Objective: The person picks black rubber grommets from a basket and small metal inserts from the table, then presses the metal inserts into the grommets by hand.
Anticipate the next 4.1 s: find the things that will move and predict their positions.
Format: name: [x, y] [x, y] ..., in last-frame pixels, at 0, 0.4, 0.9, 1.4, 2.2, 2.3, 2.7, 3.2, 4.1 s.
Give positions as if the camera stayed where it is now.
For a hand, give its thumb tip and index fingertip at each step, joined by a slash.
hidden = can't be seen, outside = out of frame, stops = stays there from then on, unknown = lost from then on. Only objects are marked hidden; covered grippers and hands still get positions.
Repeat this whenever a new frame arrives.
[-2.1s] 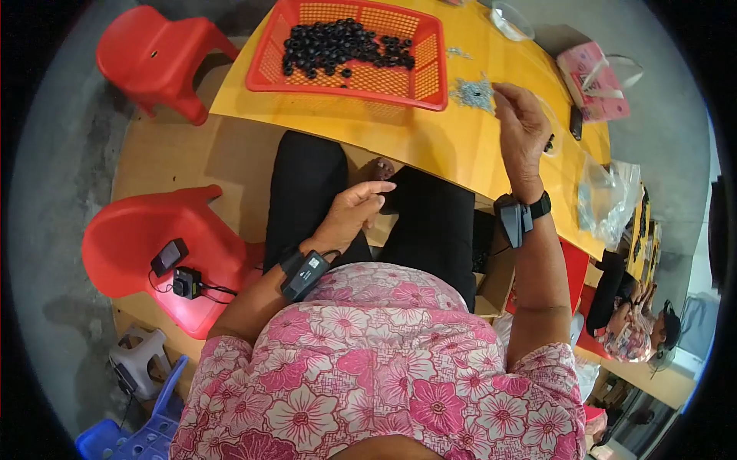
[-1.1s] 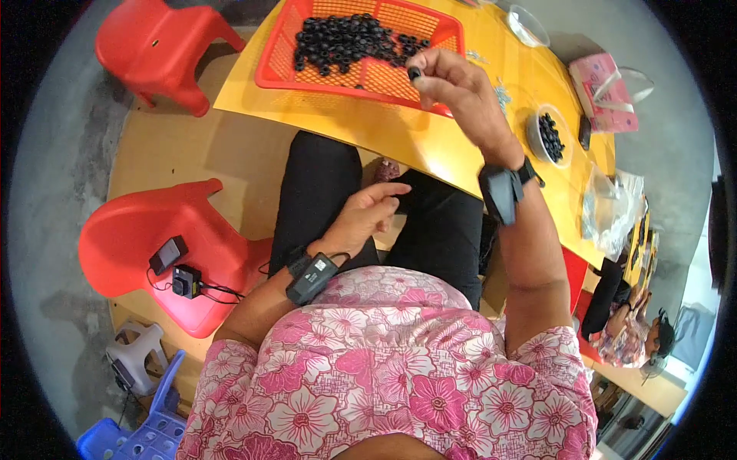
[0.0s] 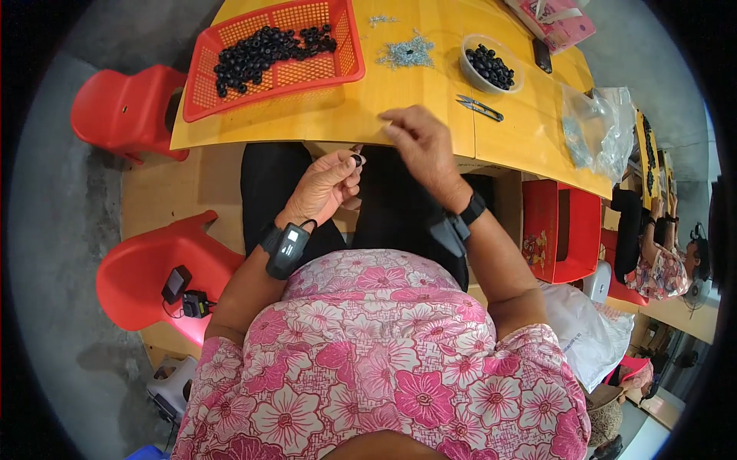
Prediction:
black rounded grommet: [357, 160] [375, 167] [381, 167] [378, 164] [375, 162] [373, 163] [375, 171] [347, 175] [351, 185]
small metal insert: hidden hidden hidden hidden hidden hidden [434, 93] [370, 156] [350, 181]
left hand: [347, 161]/[359, 162] [365, 165]/[377, 168] [375, 167]/[384, 167] [370, 163]/[381, 164] [368, 161]/[378, 163] [367, 162]/[378, 163] [368, 172]/[378, 172] [339, 177]/[352, 175] [346, 188]/[354, 185]
right hand: [390, 132]/[387, 119] [429, 92]/[429, 77] [433, 95]/[435, 87] [440, 92]/[442, 87] [444, 88]/[444, 85] [443, 89]/[443, 87] [438, 96]/[438, 93] [380, 157]/[378, 156] [358, 180]/[357, 177]

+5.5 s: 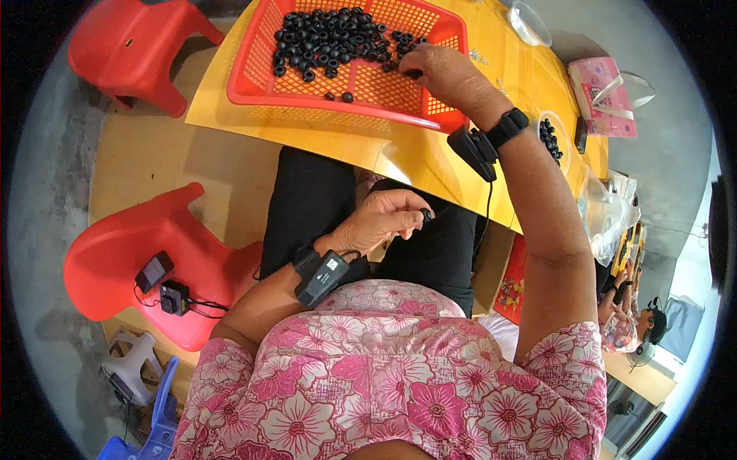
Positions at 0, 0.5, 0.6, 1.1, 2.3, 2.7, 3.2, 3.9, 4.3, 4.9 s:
black rounded grommet: [426, 214] [425, 208] [425, 208] [425, 210] [425, 200] [403, 192] [400, 232] [467, 313] [464, 314] [461, 310]
small black plug piece: hidden hidden hidden hidden hidden [452, 123] [434, 226] [483, 316] [476, 316] [473, 316]
left hand: [419, 216]/[427, 216] [420, 210]/[426, 211] [419, 209]/[426, 209] [418, 211]/[426, 212] [417, 201]/[424, 200] [395, 194]/[404, 194] [392, 236]/[408, 235] [455, 316]/[471, 308] [452, 319]/[465, 311] [449, 314]/[458, 307]
right hand: [418, 74]/[403, 62] [421, 82]/[408, 73] [418, 85]/[407, 78] [381, 69]/[366, 60] [397, 57]/[392, 52] [457, 133]/[448, 121] [446, 231]/[436, 221] [493, 318]/[488, 309] [485, 317]/[481, 308] [480, 317]/[476, 312]

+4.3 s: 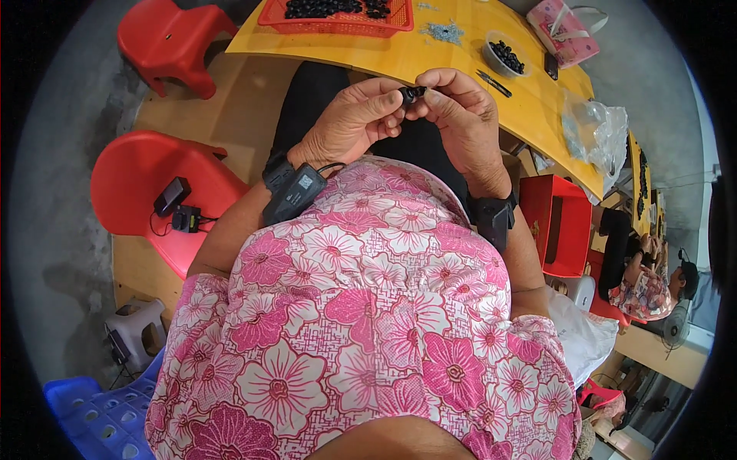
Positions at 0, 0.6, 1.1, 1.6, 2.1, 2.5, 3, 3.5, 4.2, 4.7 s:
small black plug piece: [419, 91] [419, 97] [412, 99] [411, 100] [412, 101] [410, 99] [413, 105] [413, 101] stops
left hand: [390, 94]/[410, 96] [391, 98]/[406, 101] [392, 97]/[404, 103] [393, 101]/[405, 103] [393, 101]/[405, 101] [393, 104]/[404, 102] [397, 108]/[406, 103] [396, 105]/[404, 99] [399, 102]/[405, 99] [403, 104]/[409, 97]
right hand: [430, 93]/[420, 79] [428, 99]/[420, 90] [421, 101]/[415, 91] [421, 103]/[413, 92] [420, 102]/[412, 89] [415, 106]/[411, 93] [421, 108]/[416, 96] [424, 106]/[415, 97] [426, 104]/[416, 95] [428, 97]/[407, 109]

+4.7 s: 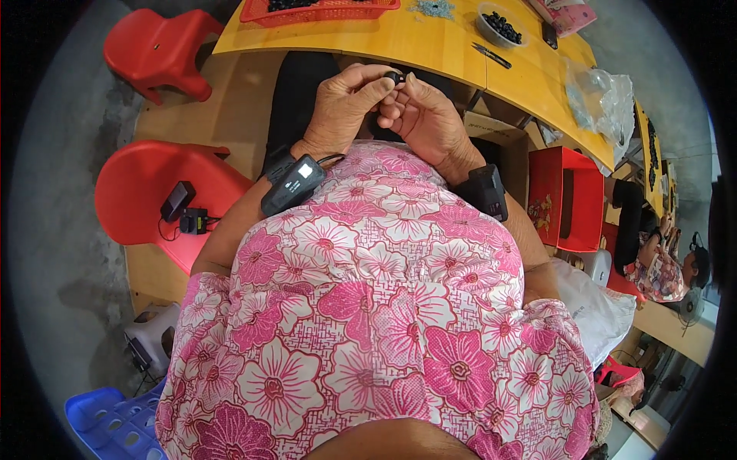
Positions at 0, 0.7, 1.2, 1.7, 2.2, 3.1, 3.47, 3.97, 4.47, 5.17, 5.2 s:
black rounded grommet: [393, 78] [393, 81] [393, 83] [389, 85] [389, 89] [383, 93] [379, 91] [385, 88] stops
left hand: [387, 85]/[394, 77] [391, 90]/[392, 76] [387, 92]/[392, 79] [389, 93]/[390, 82] [389, 97]/[390, 84] [393, 98]/[398, 79] [389, 94]/[395, 78] [365, 77]/[391, 72] [398, 110]/[400, 72] [383, 95]/[390, 78] [383, 94]/[391, 79]
right hand: [413, 74]/[393, 89] [415, 77]/[396, 90] [415, 78]/[394, 91] [409, 77]/[390, 95] [406, 81]/[388, 94] [391, 96]/[376, 98] [388, 92]/[374, 96] [385, 101]/[384, 87] [391, 100]/[386, 84] [408, 80]/[389, 89] [408, 80]/[390, 90]

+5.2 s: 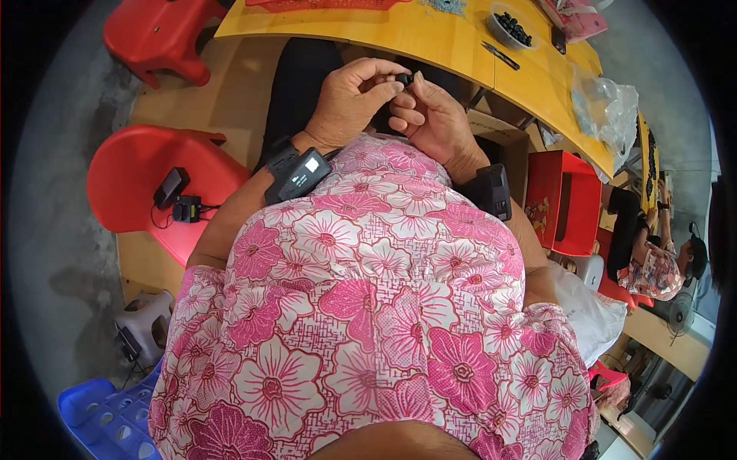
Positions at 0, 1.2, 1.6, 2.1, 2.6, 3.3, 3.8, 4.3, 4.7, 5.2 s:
black rounded grommet: [403, 79] hidden hidden [493, 28] hidden hidden hidden hidden hidden hidden
small black plug piece: [410, 78] hidden hidden [496, 29] hidden hidden hidden hidden hidden hidden
black rounded grommet: hidden hidden hidden hidden hidden hidden hidden outside outside [350, 44]
left hand: [396, 86]/[404, 71] [409, 87]/[414, 74] [404, 84]/[412, 79] [416, 50]/[427, 51] [359, 48]/[370, 45] [363, 47]/[378, 46] [366, 49]/[382, 49] [373, 52]/[387, 50] [362, 52]/[374, 49] [346, 51]/[348, 37]
right hand: [422, 74]/[403, 82] [404, 88]/[390, 91] [405, 81]/[389, 87] [510, 21]/[488, 25] outside outside outside outside outside [360, 37]/[349, 31]

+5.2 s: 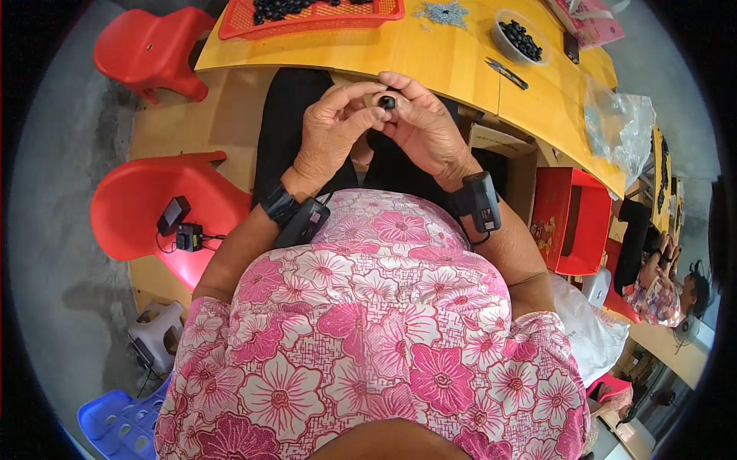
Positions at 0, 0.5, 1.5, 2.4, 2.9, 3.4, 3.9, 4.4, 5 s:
black rounded grommet: [387, 102] [399, 78] [371, 46] [365, 52] [350, 59] [345, 69] [344, 75] [344, 84] [344, 86]
small metal insert: hidden hidden hidden [419, 15] [403, 42] [392, 57] [349, 70] [347, 83] hidden
left hand: [380, 113]/[383, 89] [397, 85]/[400, 75] [368, 47]/[371, 46] [362, 56]/[364, 55] [350, 61]/[350, 62] [342, 72]/[344, 70] [345, 83]/[344, 75] [344, 91]/[343, 81] [343, 91]/[348, 83]
right hand: [405, 100]/[386, 79] [413, 84]/[406, 74] outside [430, 18]/[426, 16] [417, 47]/[412, 41] [401, 63]/[397, 57] [355, 73]/[356, 67] [353, 84]/[355, 80] [347, 83]/[355, 86]

